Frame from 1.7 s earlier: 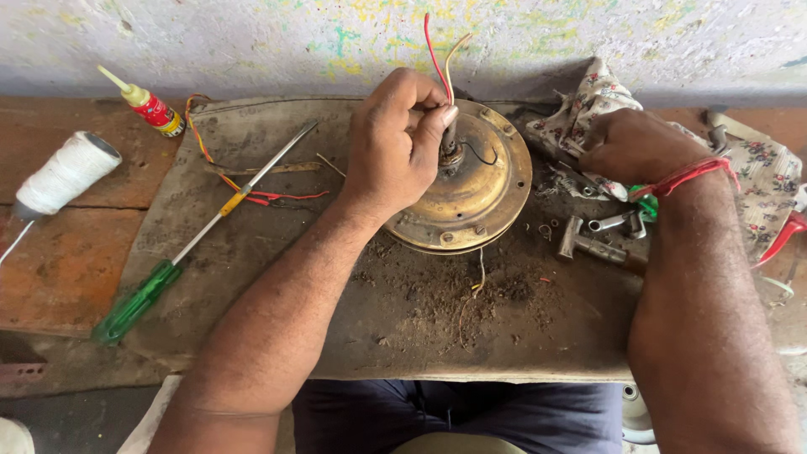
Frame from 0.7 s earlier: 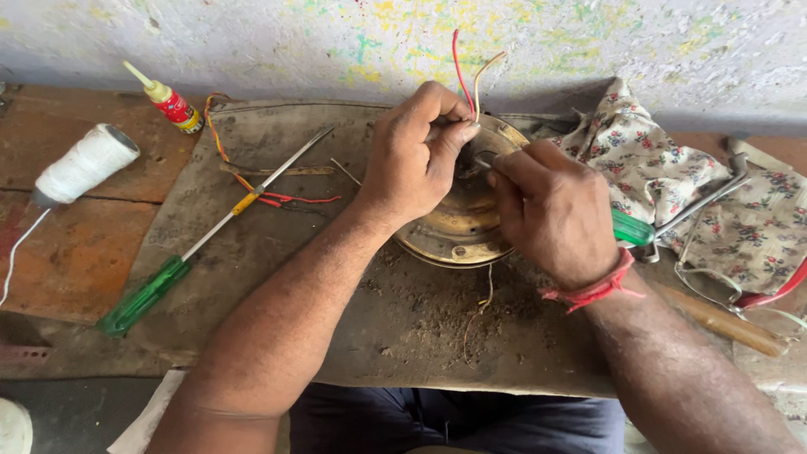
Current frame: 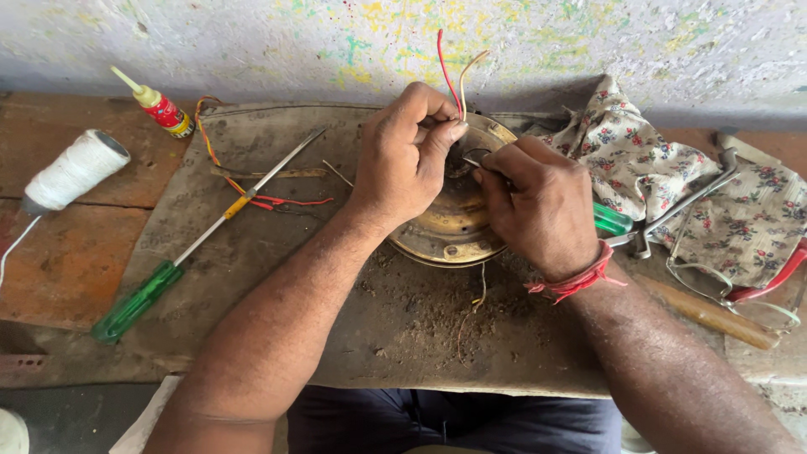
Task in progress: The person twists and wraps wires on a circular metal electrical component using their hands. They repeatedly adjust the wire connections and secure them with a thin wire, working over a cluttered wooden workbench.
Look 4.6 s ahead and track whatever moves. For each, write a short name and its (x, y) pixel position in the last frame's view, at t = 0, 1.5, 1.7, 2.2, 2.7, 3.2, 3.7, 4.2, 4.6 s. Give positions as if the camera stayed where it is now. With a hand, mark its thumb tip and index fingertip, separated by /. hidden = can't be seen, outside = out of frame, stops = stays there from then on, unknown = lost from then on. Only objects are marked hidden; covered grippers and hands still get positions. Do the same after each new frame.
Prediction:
short green-handled screwdriver: (603, 217) (604, 211) (609, 215) (605, 218) (608, 222) (606, 220) (601, 224) (712, 206) (701, 213)
right hand: (482, 173)/(488, 165) (480, 173)/(489, 166) (484, 177)/(489, 163) (478, 173)/(490, 168) (479, 175)/(489, 168) (480, 172)/(490, 167) (476, 167)/(480, 160) (600, 107)/(598, 106) (567, 109)/(569, 109)

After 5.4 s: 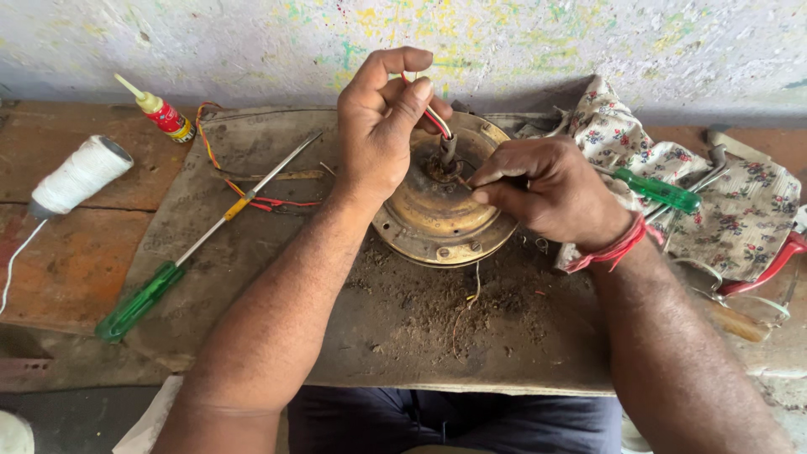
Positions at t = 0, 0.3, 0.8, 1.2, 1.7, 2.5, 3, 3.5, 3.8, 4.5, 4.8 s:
red and cream wire bundle: (431, 115) (431, 119) (433, 116) (435, 117) (436, 117) (423, 88) (427, 92) (434, 102) stops
thin black wire: (465, 182) (461, 171) (459, 165) (460, 165) (462, 165) (459, 163) (457, 162) (459, 161) (459, 156) (461, 160) (462, 161)
left hand: (424, 84)/(426, 62) (420, 85)/(423, 69) (424, 85)/(424, 71) (428, 86)/(427, 72) (426, 86)/(428, 72) (440, 96)/(431, 63) (451, 109)/(436, 68) (451, 145)/(441, 51) (449, 148)/(454, 59) (452, 143)/(448, 62) (452, 140)/(446, 60)
right hand: (478, 196)/(477, 193) (470, 183)/(477, 171) (465, 177)/(473, 168) (467, 176)/(473, 170) (471, 181)/(476, 170) (455, 170)/(469, 168) (466, 175)/(476, 159) (464, 171)/(481, 146) (467, 166)/(477, 133) (454, 163)/(482, 134) (448, 160)/(477, 136)

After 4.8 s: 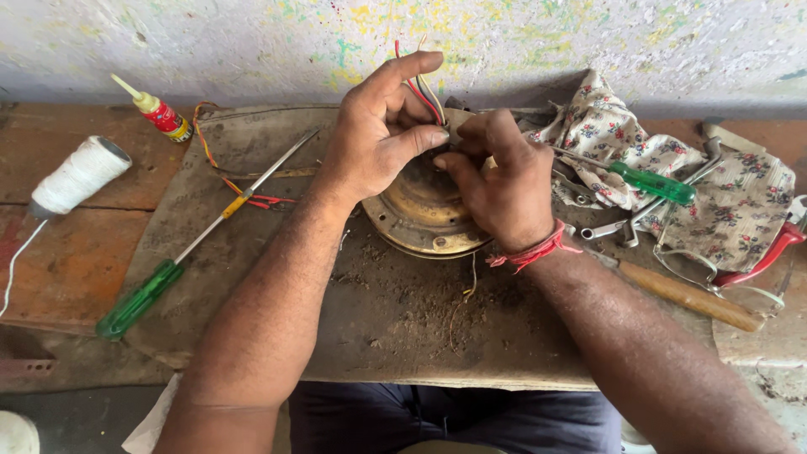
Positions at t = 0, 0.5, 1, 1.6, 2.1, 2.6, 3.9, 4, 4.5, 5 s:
right hand: (441, 157)/(469, 133) (469, 171)/(467, 154) (460, 164)/(466, 163) (462, 171)/(458, 143) (460, 179)/(464, 158) (457, 184)/(459, 168) (458, 160)/(477, 131) (459, 159)/(481, 130) (464, 176)/(470, 138) (460, 157)/(475, 131)

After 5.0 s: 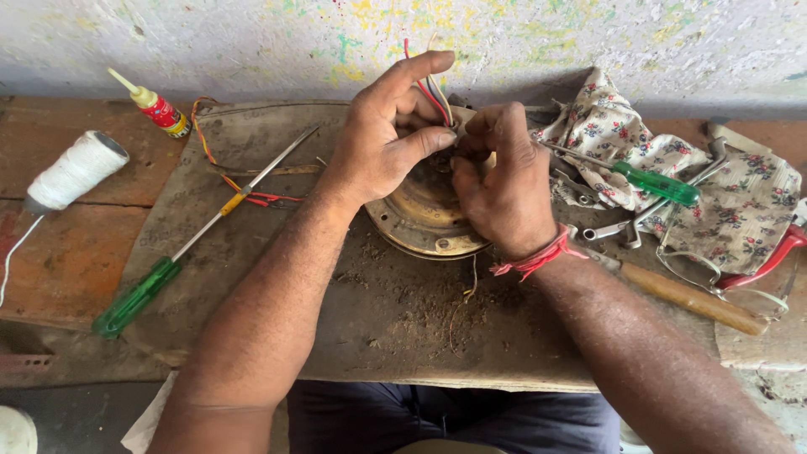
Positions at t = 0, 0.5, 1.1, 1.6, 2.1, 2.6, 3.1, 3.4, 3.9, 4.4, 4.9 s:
thin black wire: hidden hidden hidden (457, 162) (459, 165) (459, 174) (461, 168) (462, 183) (467, 175) stops
left hand: (452, 139)/(448, 56) (452, 141)/(445, 59) (451, 138)/(444, 59) (453, 144)/(446, 62) (453, 143)/(447, 64) (450, 144)/(444, 64) (435, 148)/(441, 68) (396, 111)/(388, 110) (448, 169)/(453, 169) (451, 152)/(443, 158) (460, 160)/(446, 166)
right hand: (463, 155)/(479, 129) (457, 169)/(477, 131) (459, 161)/(481, 128) (470, 171)/(472, 153) (467, 174)/(468, 159) (475, 194)/(468, 192) (480, 180)/(473, 168) (484, 190)/(481, 182) (484, 183)/(490, 175) (467, 189)/(467, 177) (467, 184)/(471, 177)

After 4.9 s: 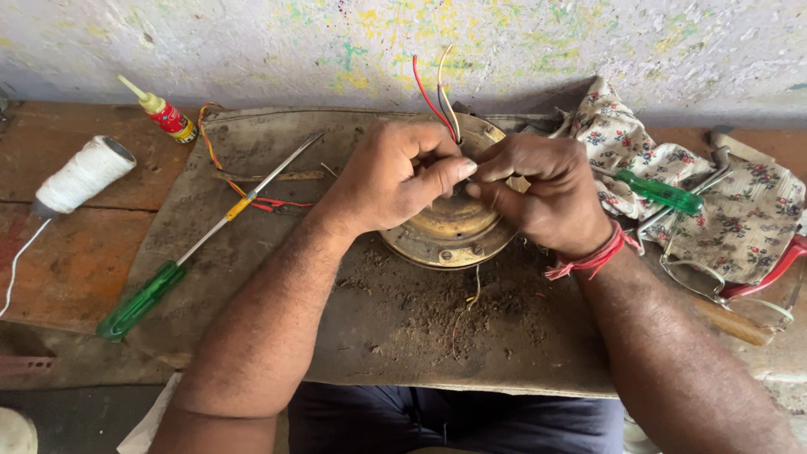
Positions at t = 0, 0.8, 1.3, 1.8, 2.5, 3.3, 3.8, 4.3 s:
thin black wire: (469, 180) (471, 171) (464, 178) (467, 178) (468, 172) (462, 168) stops
left hand: (469, 167)/(454, 173) (467, 171)/(443, 169) (458, 164)/(438, 174) (442, 143)/(410, 160) (459, 134)/(454, 133) stops
right hand: (475, 191)/(479, 184) (473, 178)/(483, 166) (473, 188)/(475, 181) (484, 189)/(478, 183) (478, 178)/(478, 171) (473, 176)/(485, 178) (462, 179)/(484, 157) (467, 174)/(487, 143)

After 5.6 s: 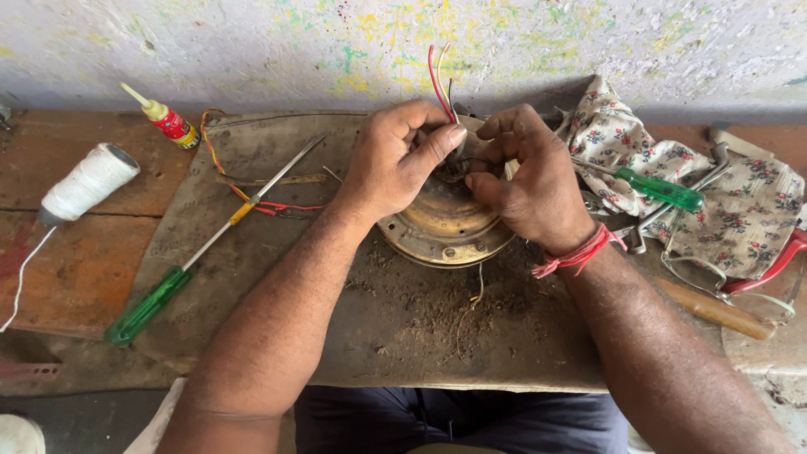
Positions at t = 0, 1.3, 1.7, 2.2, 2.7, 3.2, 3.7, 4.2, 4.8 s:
right hand: (473, 182)/(488, 133) (460, 169)/(491, 130) (477, 174)/(496, 124) (472, 177)/(489, 128) (459, 170)/(485, 132) (474, 176)/(488, 134) (455, 167)/(480, 142) (476, 177)/(473, 160) (476, 174)/(482, 171)

